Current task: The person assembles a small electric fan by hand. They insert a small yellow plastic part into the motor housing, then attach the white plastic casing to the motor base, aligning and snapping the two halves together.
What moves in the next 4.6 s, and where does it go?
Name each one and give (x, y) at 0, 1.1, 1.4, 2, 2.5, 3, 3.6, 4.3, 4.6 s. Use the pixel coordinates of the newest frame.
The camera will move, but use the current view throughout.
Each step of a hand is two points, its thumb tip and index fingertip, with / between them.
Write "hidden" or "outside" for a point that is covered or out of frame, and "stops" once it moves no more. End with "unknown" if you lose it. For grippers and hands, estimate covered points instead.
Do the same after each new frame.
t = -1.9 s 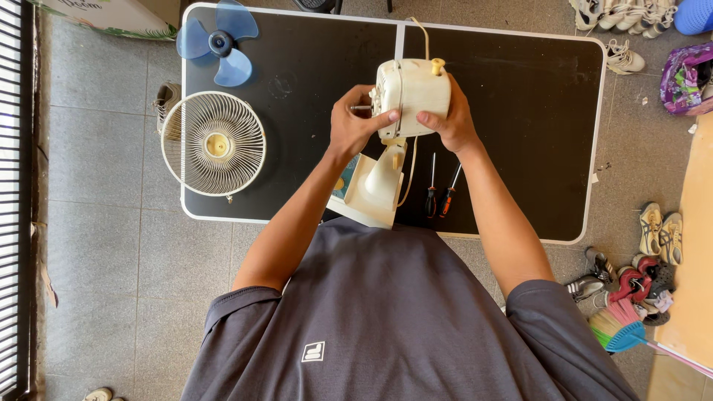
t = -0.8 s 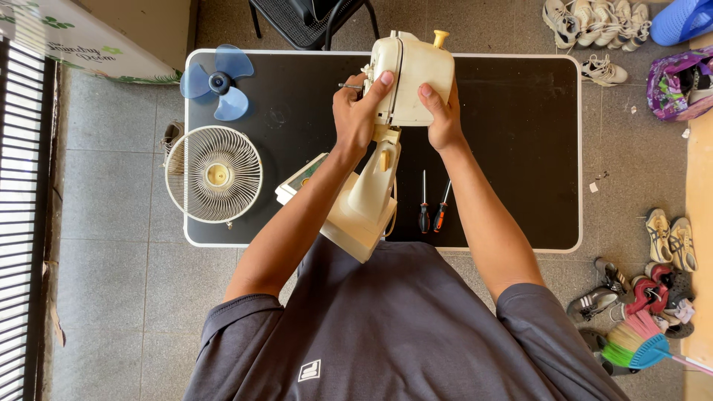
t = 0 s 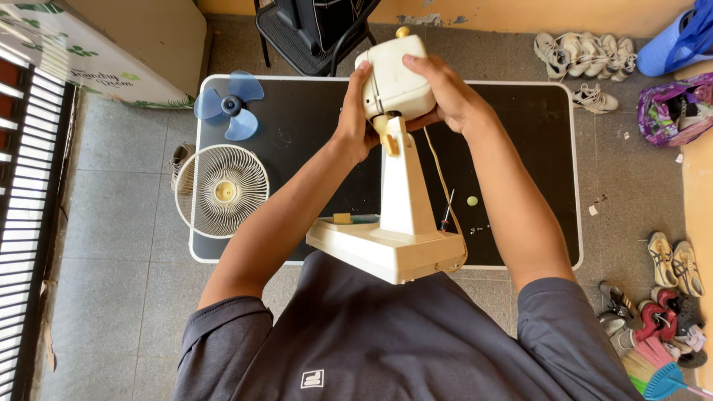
cream table fan body with motor housing and base: (399, 123) (362, 141) (350, 133) (361, 148) (368, 166) (384, 145) (409, 146) stops
left hand: (365, 68)/(388, 84) (347, 90)/(379, 78) (365, 93)/(389, 106) (355, 92)/(392, 93) (331, 105)/(399, 101) (348, 116)/(371, 99) (421, 136)/(392, 87) (415, 148)/(387, 84) (412, 156)/(384, 75)
right hand: (408, 63)/(409, 61) (371, 158)/(396, 67) (341, 183)/(402, 98) (350, 180)/(418, 92) (370, 192)/(414, 102) (441, 153)/(455, 65) (463, 137)/(467, 54) (480, 134)/(471, 47) (471, 89)/(473, 75)

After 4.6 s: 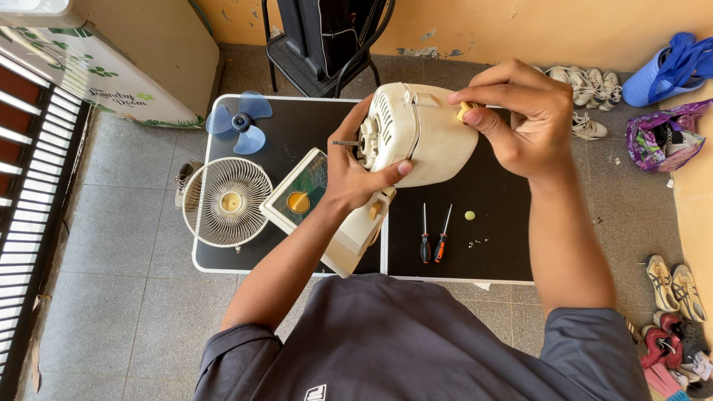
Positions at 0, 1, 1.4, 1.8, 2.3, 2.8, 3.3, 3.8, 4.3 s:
cream table fan body with motor housing and base: (405, 156) (401, 147) (398, 140) (397, 146) (401, 150) (398, 151) (397, 127) (421, 130) (423, 150)
left hand: (409, 167)/(384, 98) (416, 150)/(388, 87) (395, 122)/(372, 81) (394, 129)/(371, 87) (400, 145)/(373, 80) (406, 159)/(370, 84) (422, 143)/(358, 71) (436, 157)/(405, 95) (437, 175)/(403, 101)
right hand: (460, 107)/(461, 95) (488, 116)/(461, 52) (431, 107)/(441, 61) (436, 109)/(434, 65) (446, 125)/(452, 71) (440, 140)/(443, 75) (440, 108)/(454, 51) (459, 122)/(428, 102) (479, 138)/(440, 113)

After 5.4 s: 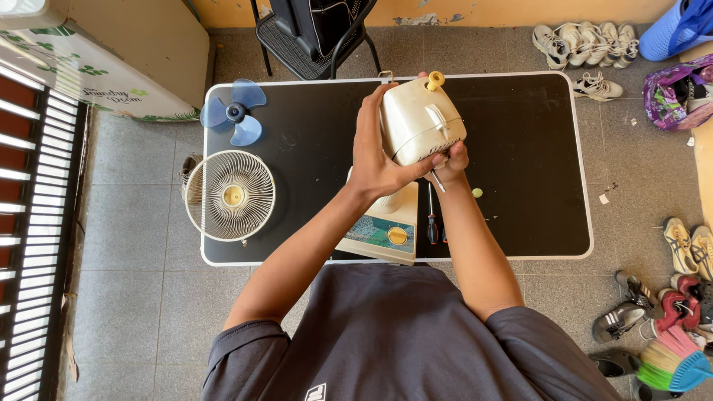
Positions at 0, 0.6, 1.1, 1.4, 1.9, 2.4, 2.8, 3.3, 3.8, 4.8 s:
cream table fan body with motor housing and base: (417, 140) (414, 130) (392, 118) (359, 127) (369, 128) (369, 126) (367, 128) (368, 133) (377, 139) (387, 147)
left hand: (440, 158)/(390, 84) (425, 142)/(363, 78) (400, 169)/(341, 102) (336, 128)/(314, 86) (333, 107)/(351, 89) (331, 97)/(357, 95) (329, 102)/(350, 92) (337, 107)/(354, 95) (349, 113)/(361, 93) (363, 135)/(352, 69)
right hand: (460, 146)/(423, 92) (448, 132)/(434, 89) (375, 121)/(449, 73) (373, 122)/(403, 58) (381, 98)/(402, 44) (378, 99)/(405, 48) (377, 104)/(402, 52) (385, 103)/(406, 56) (400, 111)/(423, 63) (413, 143)/(435, 71)

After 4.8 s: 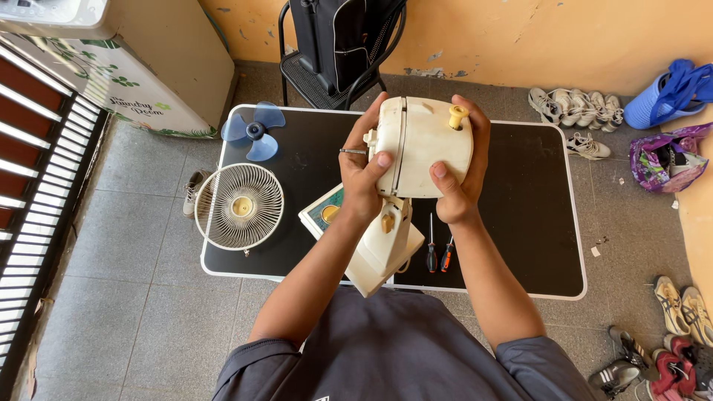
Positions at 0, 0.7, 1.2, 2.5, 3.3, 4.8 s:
cream table fan body with motor housing and base: (410, 169) (411, 178) (417, 171) (398, 181) (397, 202) (412, 202)
left hand: (391, 156)/(382, 99) (408, 161)/(400, 108) (413, 168)/(397, 127) (398, 186)/(382, 151) (391, 223)/(390, 178) (418, 194)/(402, 199)
right hand: (437, 167)/(458, 108) (441, 177)/(457, 122) (443, 157)/(455, 109) (413, 194)/(423, 145) (410, 219)/(407, 176) (442, 167)/(436, 166)

